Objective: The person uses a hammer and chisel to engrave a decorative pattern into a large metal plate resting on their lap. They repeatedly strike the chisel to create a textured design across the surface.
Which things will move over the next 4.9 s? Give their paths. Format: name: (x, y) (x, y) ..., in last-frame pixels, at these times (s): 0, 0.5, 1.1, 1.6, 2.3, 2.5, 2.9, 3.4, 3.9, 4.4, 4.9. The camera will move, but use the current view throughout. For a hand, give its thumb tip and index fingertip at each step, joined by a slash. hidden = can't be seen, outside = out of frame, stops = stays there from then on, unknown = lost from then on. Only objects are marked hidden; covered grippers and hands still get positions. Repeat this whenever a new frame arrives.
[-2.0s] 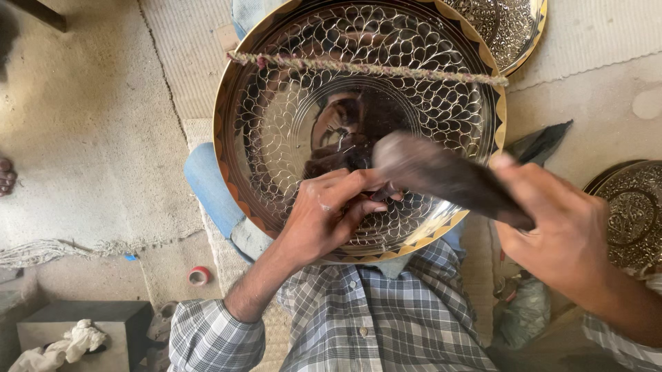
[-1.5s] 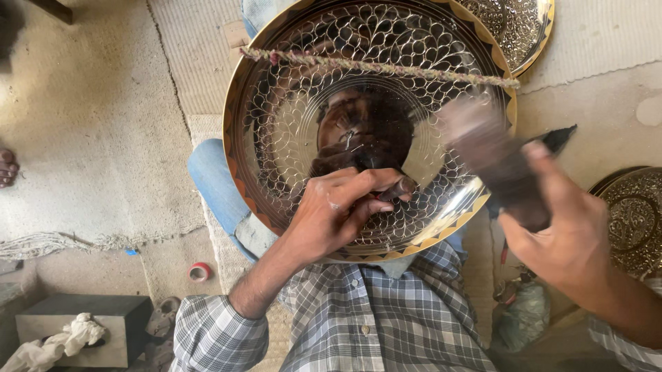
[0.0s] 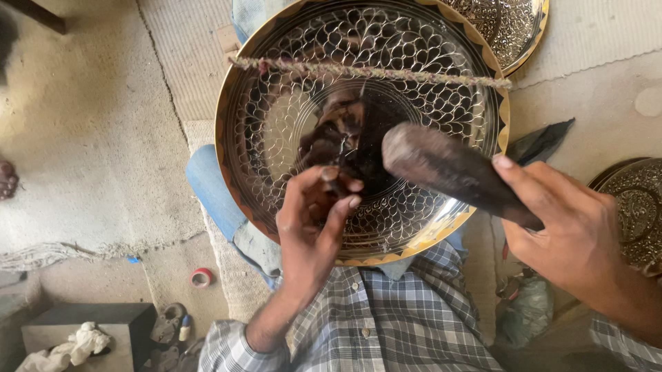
dark wooden mallet stick: (462, 174) (430, 189) (423, 184) (425, 176) (427, 182) (426, 183) (426, 188) (465, 144) (428, 175) (425, 189) (420, 191)
small metal chisel: (333, 185) hidden hidden (360, 198) hidden hidden hidden (354, 196) (330, 195) (353, 213) (355, 216)
left hand: (352, 199)/(338, 172) (358, 209)/(346, 182) (363, 209)/(356, 196) (364, 214)/(360, 190) (366, 212)/(361, 192) (367, 211)/(360, 197) (367, 212)/(364, 194) (362, 210)/(358, 185) (349, 208)/(329, 182) (363, 220)/(341, 196) (366, 220)/(345, 207)
right hand: (506, 205)/(498, 152) (512, 194)/(458, 169) (503, 188)/(451, 165) (506, 201)/(464, 156) (507, 200)/(451, 163) (500, 200)/(451, 164) (507, 194)/(451, 171) (497, 197)/(521, 132) (506, 204)/(458, 155) (515, 202)/(444, 171) (515, 190)/(439, 171)

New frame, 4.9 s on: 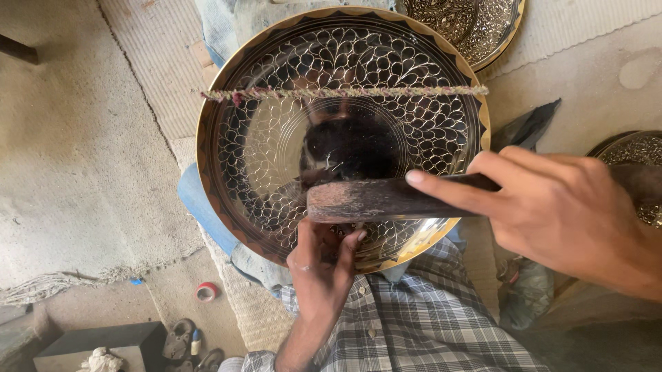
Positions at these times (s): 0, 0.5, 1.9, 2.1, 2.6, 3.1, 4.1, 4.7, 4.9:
dark wooden mallet stick: (405, 199) (405, 191) (402, 190) (402, 188) (404, 190) (418, 193) (428, 194) (429, 194) (428, 189)
small metal chisel: (344, 228) (343, 223) (345, 224) (344, 222) (344, 220) (348, 221) (353, 219) stops
left hand: (356, 231)/(333, 221) (355, 230)/(333, 212) (357, 233)/(336, 209) (358, 233)/(337, 208) (353, 228)/(334, 206) (354, 230)/(342, 205) (361, 230)/(351, 198) stops
right hand: (500, 190)/(422, 180) (502, 197)/(421, 160) (481, 195)/(413, 157) (489, 196)/(417, 158) (510, 207)/(433, 174) (470, 227)/(439, 175) (506, 218)/(445, 172) (504, 211)/(443, 165) (503, 210)/(444, 164)

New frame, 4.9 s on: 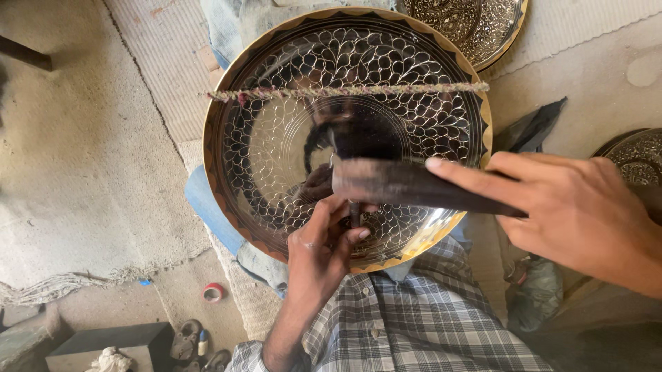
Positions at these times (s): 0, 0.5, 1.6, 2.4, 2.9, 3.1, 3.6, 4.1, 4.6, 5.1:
dark wooden mallet stick: (429, 186) (430, 172) (427, 188) (430, 162) (421, 187) (422, 187) (424, 167) (446, 143) (418, 176) (476, 116)
small metal chisel: (355, 214) (352, 209) (349, 214) (349, 205) (352, 213) (352, 213) (352, 207) (345, 207) (338, 205) (346, 210)
left hand: (363, 228)/(354, 197) (361, 229)/(354, 198) (355, 225)/(345, 195) (357, 224)/(350, 195) (359, 223)/(350, 198) (359, 224)/(350, 199) (358, 225)/(352, 199) (350, 223)/(347, 197) (351, 224)/(337, 192) (356, 227)/(346, 194)
right hand: (505, 207)/(445, 161) (496, 209)/(448, 155) (508, 197)/(450, 176) (477, 204)/(455, 140) (507, 200)/(439, 169) (499, 206)/(441, 157) (484, 198)/(448, 144) (486, 196)/(488, 126) (506, 192)/(438, 159) (498, 195)/(531, 111)

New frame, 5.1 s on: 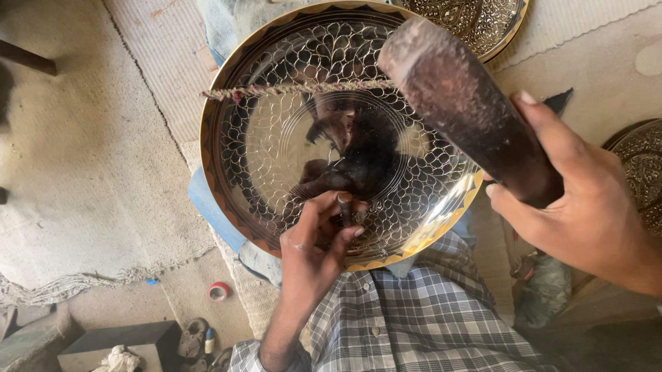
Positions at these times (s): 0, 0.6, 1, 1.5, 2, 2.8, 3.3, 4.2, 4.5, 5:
dark wooden mallet stick: (472, 112) (426, 165) (425, 163) (422, 178) (422, 188) (427, 192) (501, 145) (439, 196) (443, 182) (443, 191)
small metal chisel: (344, 210) (346, 208) (347, 207) (347, 209) (349, 216) (344, 212) (359, 210) (360, 213) (362, 209) (355, 208)
left hand: (355, 227)/(344, 194) (355, 225)/(344, 192) (355, 225)/(343, 193) (357, 227)/(346, 194) (354, 227)/(346, 199) (352, 224)/(340, 194) (361, 231)/(359, 196) (359, 230)/(363, 194) (361, 229)/(362, 197) (359, 225)/(359, 192)
right hand: (497, 192)/(527, 105) (495, 198)/(446, 146) (491, 202)/(446, 138) (504, 200)/(441, 153) (510, 199)/(434, 157) (514, 219)/(444, 169) (497, 215)/(503, 154) (491, 228)/(460, 168) (485, 217)/(463, 161) (496, 219)/(472, 166)

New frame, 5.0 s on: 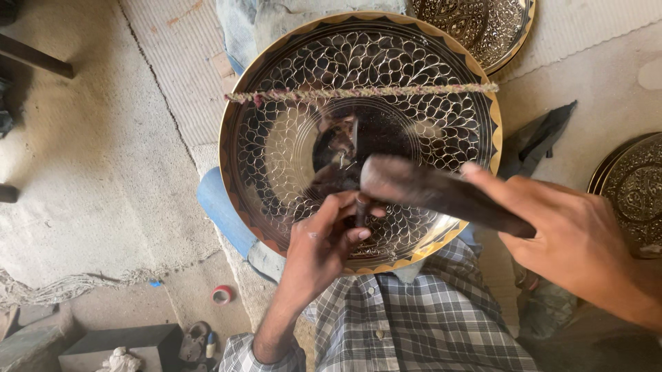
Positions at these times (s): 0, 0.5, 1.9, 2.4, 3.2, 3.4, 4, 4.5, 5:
dark wooden mallet stick: (447, 196) (443, 200) (444, 174) (425, 187) (431, 169) (430, 185) (440, 183) (446, 170) (453, 161)
small metal chisel: (361, 211) (367, 214) (372, 212) (370, 214) (374, 204) (375, 214) (377, 214) (379, 205) (375, 205)
left hand: (365, 227)/(366, 195) (365, 229)/(369, 198) (379, 223)/(374, 202) (374, 218)/(368, 196) (380, 219)/(373, 198) stops
right hand: (499, 225)/(476, 172) (516, 234)/(462, 188) (505, 195)/(520, 151) (515, 192)/(443, 168) (515, 194)/(453, 158) (521, 191)/(447, 165) (523, 193)/(465, 162) (506, 196)/(473, 146) (505, 204)/(485, 136)

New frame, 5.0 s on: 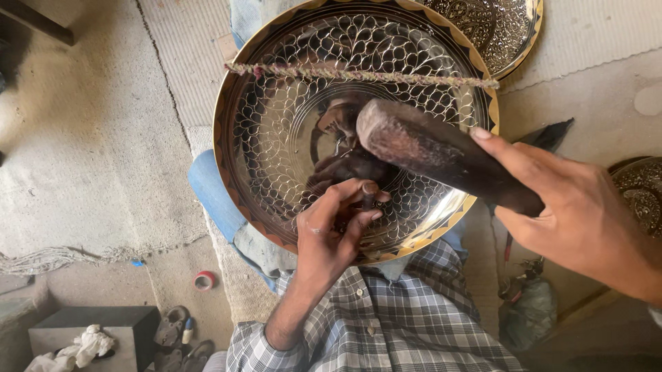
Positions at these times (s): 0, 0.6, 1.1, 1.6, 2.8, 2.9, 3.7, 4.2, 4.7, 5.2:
dark wooden mallet stick: (450, 156) (605, 106) (452, 151) (430, 177) (437, 173) (452, 147) (465, 171) (547, 239) (571, 284) (508, 257)
small metal chisel: (368, 195) (369, 193) (364, 191) (366, 199) (372, 197) (374, 190) (345, 189) (419, 206) (423, 243) (424, 248)
left hand: (371, 214)/(368, 189) (375, 205)/(372, 180) (373, 205)/(365, 178) (374, 203)/(368, 181) (375, 202)/(372, 183) (373, 204)/(370, 177) (360, 203)/(356, 175) (404, 214)/(428, 191) (391, 238)/(442, 236) (399, 246)/(446, 241)
right hand: (498, 204)/(484, 132) (537, 179)/(556, 175) (487, 194)/(491, 133) (514, 193)/(459, 161) (514, 186)/(462, 146) (494, 193)/(485, 124) (500, 204)/(505, 144) (464, 240)/(485, 228) (494, 282)/(527, 269) (490, 271)/(524, 258)

